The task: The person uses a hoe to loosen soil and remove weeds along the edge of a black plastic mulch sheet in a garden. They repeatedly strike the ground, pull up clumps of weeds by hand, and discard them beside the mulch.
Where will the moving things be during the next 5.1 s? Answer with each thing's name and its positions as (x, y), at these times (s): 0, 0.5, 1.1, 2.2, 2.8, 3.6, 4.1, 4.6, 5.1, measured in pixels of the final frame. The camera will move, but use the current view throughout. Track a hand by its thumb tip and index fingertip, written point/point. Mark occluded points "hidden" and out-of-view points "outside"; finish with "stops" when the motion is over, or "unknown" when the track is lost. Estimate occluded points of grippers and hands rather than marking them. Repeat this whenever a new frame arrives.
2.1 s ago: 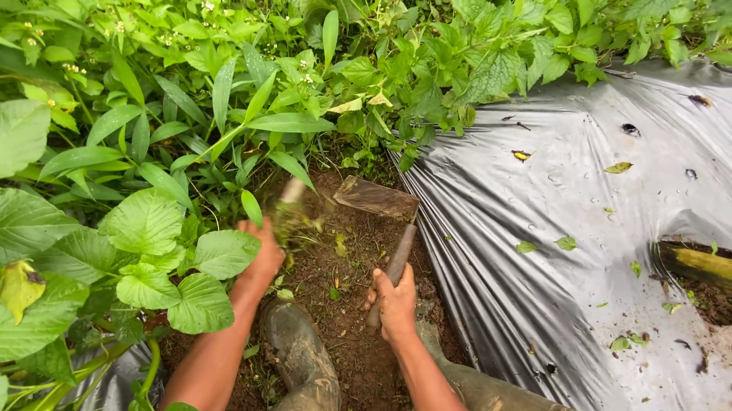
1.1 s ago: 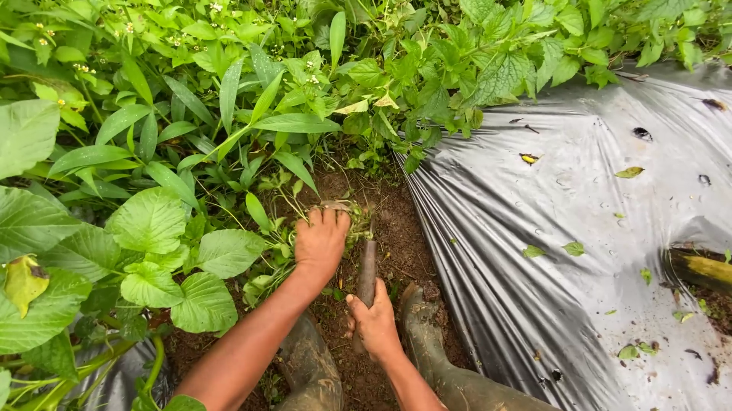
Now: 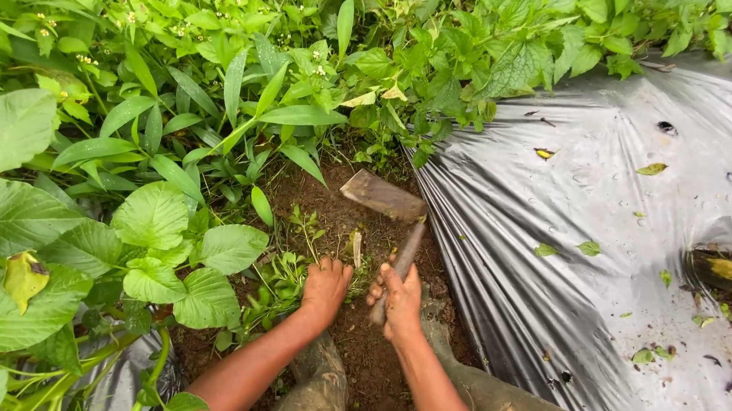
short hand hoe with wooden handle: (414, 237) (408, 236) (408, 239) (396, 254) (396, 254) (396, 254) (402, 259) (402, 254) (328, 234)
flat wooden stick: hidden hidden hidden (361, 263) (388, 232) (368, 259) (421, 230) (424, 236) (381, 236)
bunch of uprooted weeds: (295, 277) (275, 287) (299, 252) (295, 266) (272, 299) stops
left hand: (340, 280)/(340, 277) (333, 290)/(349, 274) (289, 274)/(299, 246) (300, 285)/(292, 280) (360, 272)/(355, 252) (302, 220)/(313, 221) (387, 319)/(376, 300) (389, 315)/(384, 292) (316, 216)/(306, 214)
right hand: (383, 266)/(389, 256) (383, 266)/(392, 259) (384, 267)/(391, 259) (385, 269)/(389, 267) (436, 259)/(432, 253) (390, 290)/(387, 287) (429, 266)/(420, 260) (430, 264)/(422, 258) (401, 265)/(396, 250)

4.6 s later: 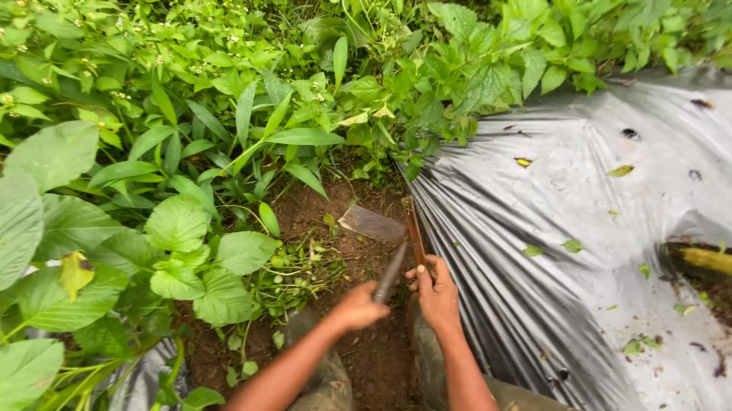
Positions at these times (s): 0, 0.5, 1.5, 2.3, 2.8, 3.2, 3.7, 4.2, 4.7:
short hand hoe with wooden handle: (397, 256) (328, 239) (309, 245) (312, 261) (314, 255) (307, 254) (291, 248) (316, 245) (341, 257)
flat wooden stick: (416, 240) (377, 242) (342, 267) (312, 291) (340, 270) (350, 269) (398, 247) (582, 181) (591, 197)
left hand: (388, 316)/(382, 296) (316, 226)/(307, 225) (280, 219)/(298, 227) (291, 223)/(305, 234) (290, 218)/(307, 230) (281, 222)/(302, 238) (274, 236)/(293, 249) (302, 226)/(303, 237) (323, 243)/(335, 244)
right hand: (423, 265)/(416, 261) (397, 268)/(391, 255) (371, 275)/(360, 275) (343, 311)/(332, 295) (367, 302)/(357, 292) (370, 299)/(365, 287) (410, 274)/(408, 258) (567, 225)/(584, 206) (372, 302)/(373, 285)

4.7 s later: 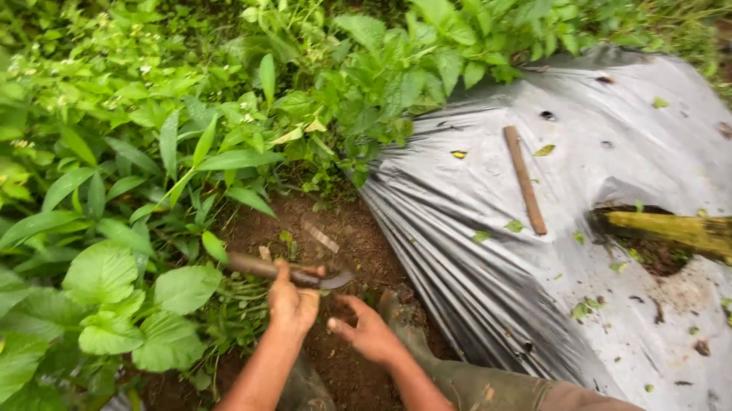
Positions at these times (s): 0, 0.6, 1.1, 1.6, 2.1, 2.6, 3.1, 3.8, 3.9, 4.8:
short hand hoe with wooden handle: (295, 274) (351, 283) (362, 300) (365, 310) (360, 290) (269, 259) (291, 236) (282, 250) (288, 235) (253, 278)
bunch of uprooted weeds: (240, 306) (240, 306) (247, 279) (250, 298) (259, 297) (200, 276) (223, 288) (232, 319) (235, 312) (143, 338)
left hand: (278, 262)/(292, 260) (330, 327)/(317, 309) (223, 311)/(247, 270) (274, 300)/(308, 260) (243, 304)/(249, 294) (200, 322)/(205, 306) (183, 360)/(188, 339) (183, 354)/(189, 326) (181, 357)/(186, 327) (130, 379)/(156, 331)
right hand: (334, 314)/(335, 296) (355, 259)/(351, 266) (358, 290)/(363, 279) (346, 314)/(353, 313) (333, 310)/(346, 311) (267, 292)/(277, 286) (273, 262)/(286, 253) (273, 277)/(282, 271) (269, 263)/(279, 259) (244, 311)/(249, 301)

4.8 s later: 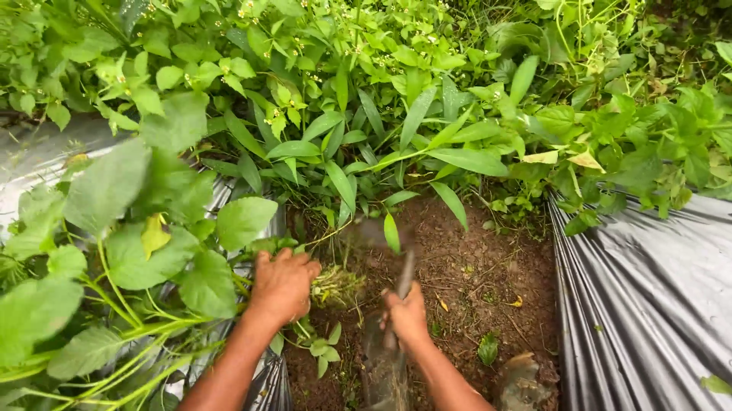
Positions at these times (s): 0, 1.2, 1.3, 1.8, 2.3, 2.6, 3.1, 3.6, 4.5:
short hand hoe with wooden handle: (407, 268) (423, 251) (416, 250) (399, 256) (417, 260) (404, 263) (407, 246) (399, 249) (395, 257)
right hand: (388, 294)/(394, 287) (400, 263)/(409, 262) (388, 266)/(397, 264) (375, 277)/(384, 272) (395, 273)/(402, 269) (384, 283)/(391, 277) (381, 268)/(389, 262) (377, 262)/(384, 260) (374, 276)/(380, 270)

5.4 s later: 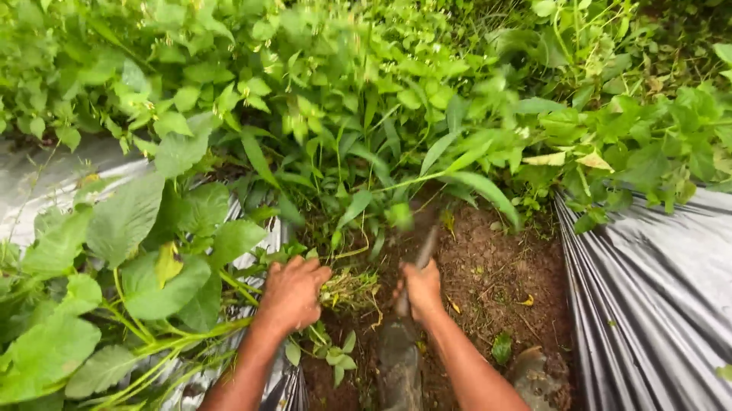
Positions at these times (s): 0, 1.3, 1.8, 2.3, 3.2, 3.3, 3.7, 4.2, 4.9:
short hand hoe with wooden handle: (426, 249) (445, 258) (404, 262) (385, 261) (469, 259) (508, 261) (565, 274) (560, 280) (662, 252)
bunch of uprooted weeds: (337, 288) (343, 288) (339, 287) (339, 286) (361, 296) (370, 296) (380, 273) (370, 271) (533, 348)
left hand: (309, 303)/(328, 274) (308, 301)/(326, 276) (318, 288)/(322, 281) (316, 283)/(324, 279) (324, 295)/(373, 260) (341, 286)/(386, 258) (344, 269)/(384, 238) (364, 266)/(365, 257) (484, 378)/(520, 352)
right hand: (402, 271)/(407, 265) (412, 273)/(423, 268) (385, 283)/(390, 279) (374, 281)/(380, 276) (451, 293)/(458, 286) (488, 295)/(499, 288) (536, 314)/(554, 310) (532, 325)/(547, 316) (614, 294)/(635, 293)

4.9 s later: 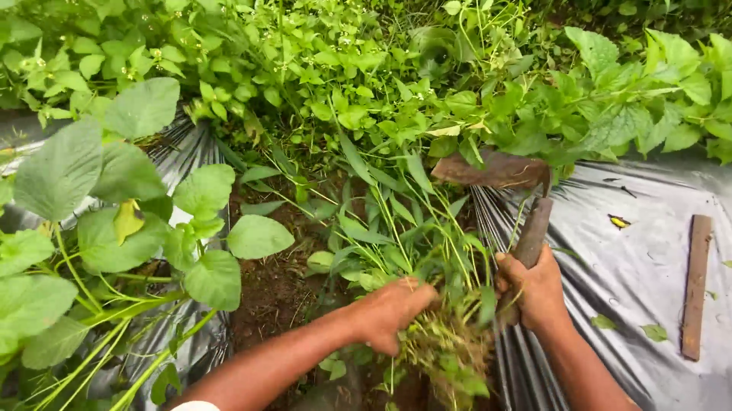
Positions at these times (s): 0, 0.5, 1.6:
short hand hoe with wooden handle: (535, 219) (437, 270) (485, 242)
bunch of uprooted weeds: (435, 308) (380, 255) (274, 173)
left hand: (393, 339)/(423, 312) (358, 242)/(366, 229) (296, 245)/(300, 197)
right hand: (500, 258)/(518, 256) (429, 307)/(425, 283) (456, 271)/(468, 263)

